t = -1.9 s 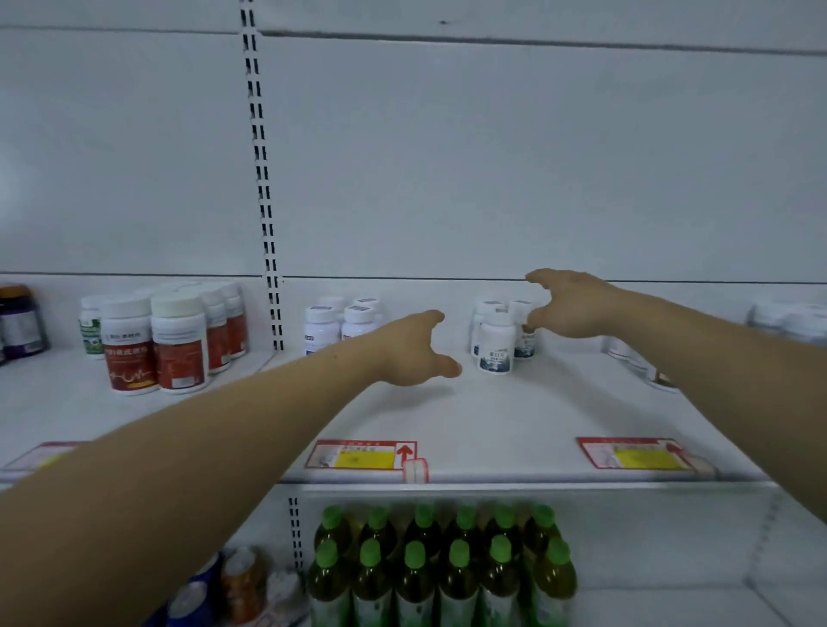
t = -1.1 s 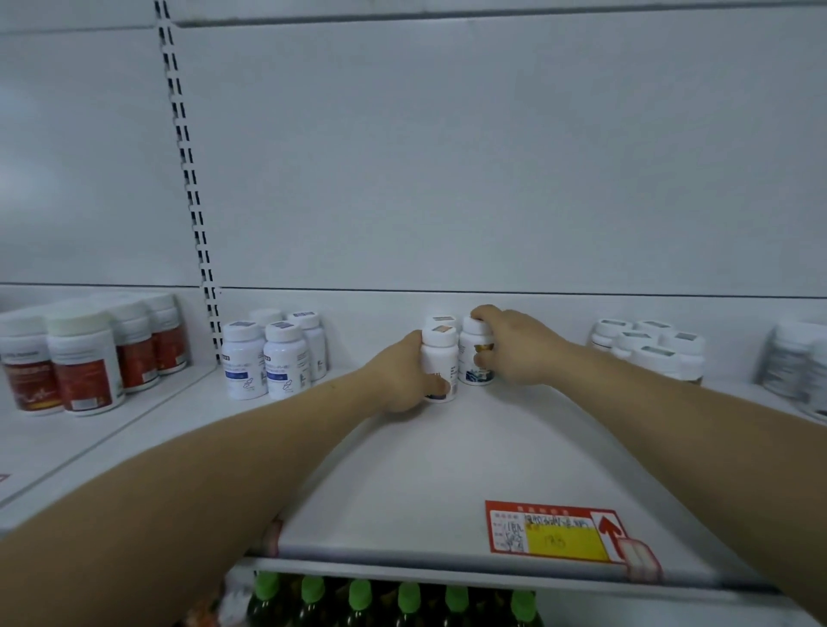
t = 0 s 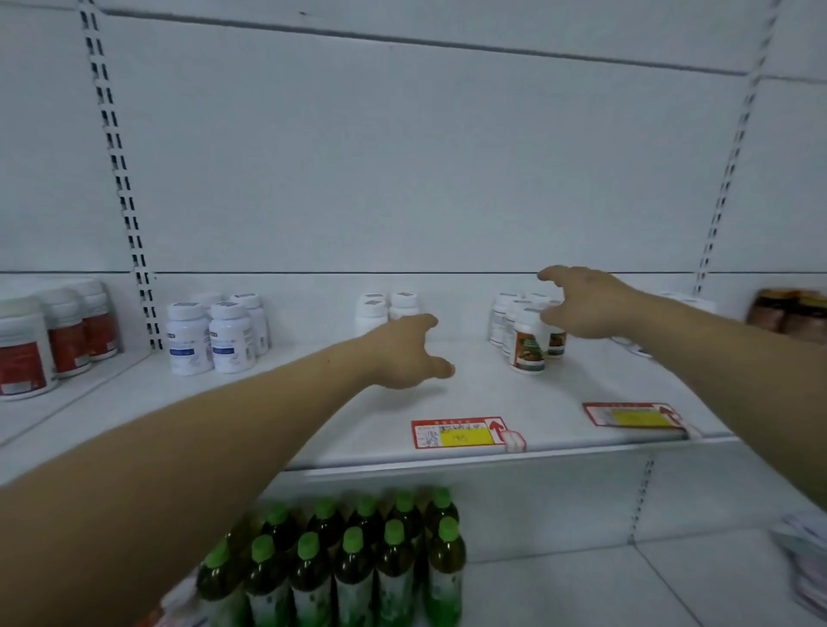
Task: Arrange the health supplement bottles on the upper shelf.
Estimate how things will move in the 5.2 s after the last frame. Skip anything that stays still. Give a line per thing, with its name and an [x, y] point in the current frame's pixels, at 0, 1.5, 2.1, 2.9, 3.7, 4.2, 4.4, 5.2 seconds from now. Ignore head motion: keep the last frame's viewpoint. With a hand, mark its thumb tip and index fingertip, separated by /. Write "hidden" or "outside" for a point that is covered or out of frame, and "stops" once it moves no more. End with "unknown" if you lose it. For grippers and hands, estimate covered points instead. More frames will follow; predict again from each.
wide white jar with blue logo: hidden [719, 328] [719, 328] [719, 328] [736, 336] [725, 337] [716, 337] [704, 339]
wide white jar with blue logo: hidden [751, 318] [751, 318] [751, 318] [727, 325] [719, 326] [714, 327] [707, 326]
left hand: [457, 362]/[436, 314] [556, 350]/[544, 322] [555, 352]/[540, 325] [645, 323]/[607, 275] [719, 350]/[699, 317] [724, 351]/[691, 320] [722, 357]/[681, 323] [722, 357]/[672, 318]
right hand: [541, 307]/[536, 269] [543, 334]/[534, 296] [544, 334]/[532, 296] [679, 285]/[675, 254] [694, 329]/[674, 294] [694, 328]/[675, 292] [691, 329]/[673, 292] [700, 336]/[686, 289]

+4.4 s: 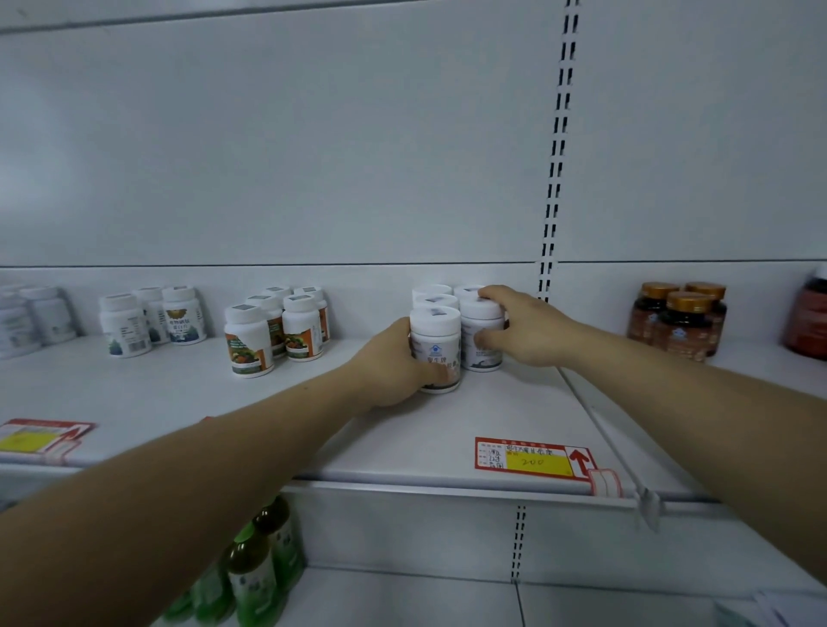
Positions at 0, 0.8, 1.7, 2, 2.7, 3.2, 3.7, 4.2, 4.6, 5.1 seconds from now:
left hand: [458, 373]/[442, 327] [452, 374]/[433, 320] [676, 363]/[624, 304] [726, 363]/[681, 324] [716, 361]/[664, 330] [740, 352]/[671, 299] outside outside outside outside
right hand: [474, 334]/[477, 287] [474, 344]/[489, 283] [753, 309]/[740, 257] [725, 329]/[710, 287] [709, 316]/[695, 282] [750, 293]/[742, 240] outside outside outside outside

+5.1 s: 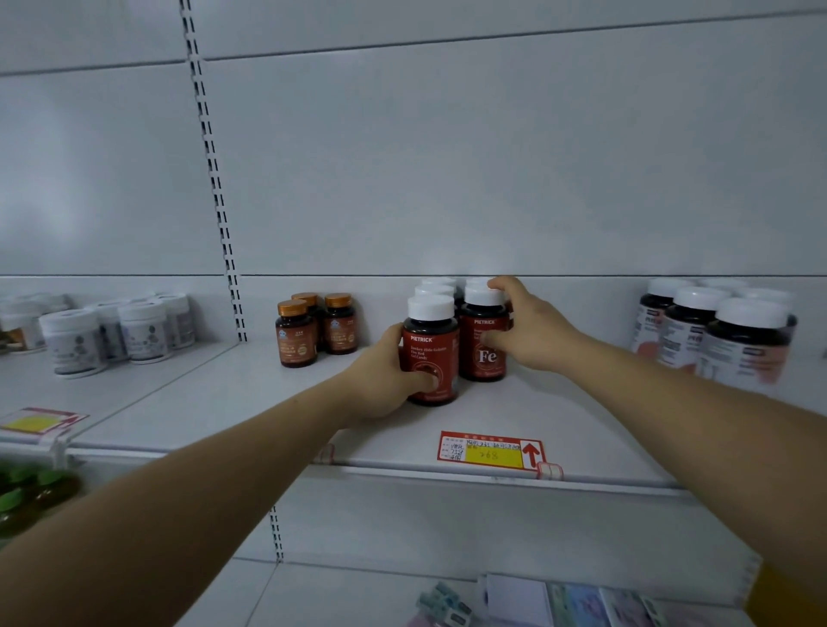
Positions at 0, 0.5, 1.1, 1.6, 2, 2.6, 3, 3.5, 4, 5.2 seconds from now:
dark bottle with pink and white label: [746, 348] [746, 348] [746, 348] [762, 362] [752, 362] [746, 361] stops
dark bottle with pink and white label: [779, 310] [779, 310] [783, 331] [785, 345] [790, 344] [775, 343] [779, 344] stops
left hand: [435, 381]/[417, 324] [440, 370]/[410, 305] [584, 359]/[559, 289] [773, 391]/[712, 329] [761, 392]/[705, 344] [761, 397]/[720, 344] [756, 395]/[714, 348] [761, 402]/[697, 348] [753, 401]/[697, 338] [759, 402]/[701, 349]
right hand: [480, 334]/[487, 281] [481, 329]/[503, 268] [655, 286]/[675, 238] [792, 317]/[780, 275] [762, 332]/[766, 292] [758, 337]/[753, 283] [761, 333]/[757, 283] [766, 339]/[755, 283] [761, 347]/[758, 281] [762, 356]/[765, 282]

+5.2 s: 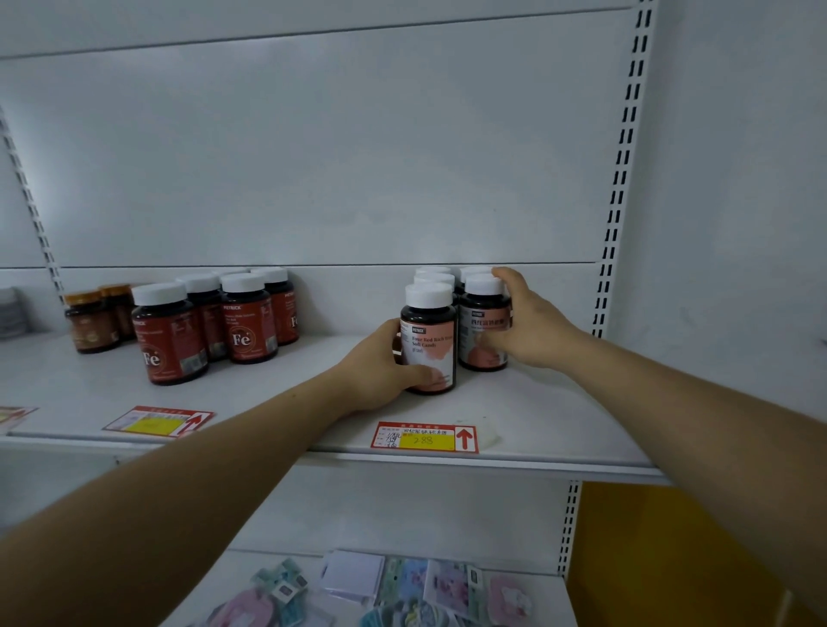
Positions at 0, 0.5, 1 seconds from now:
left hand: [441, 376]/[423, 330] [441, 380]/[423, 333] [420, 392]/[421, 337]
right hand: [476, 335]/[492, 268] [475, 332]/[504, 254] [467, 340]/[493, 270]

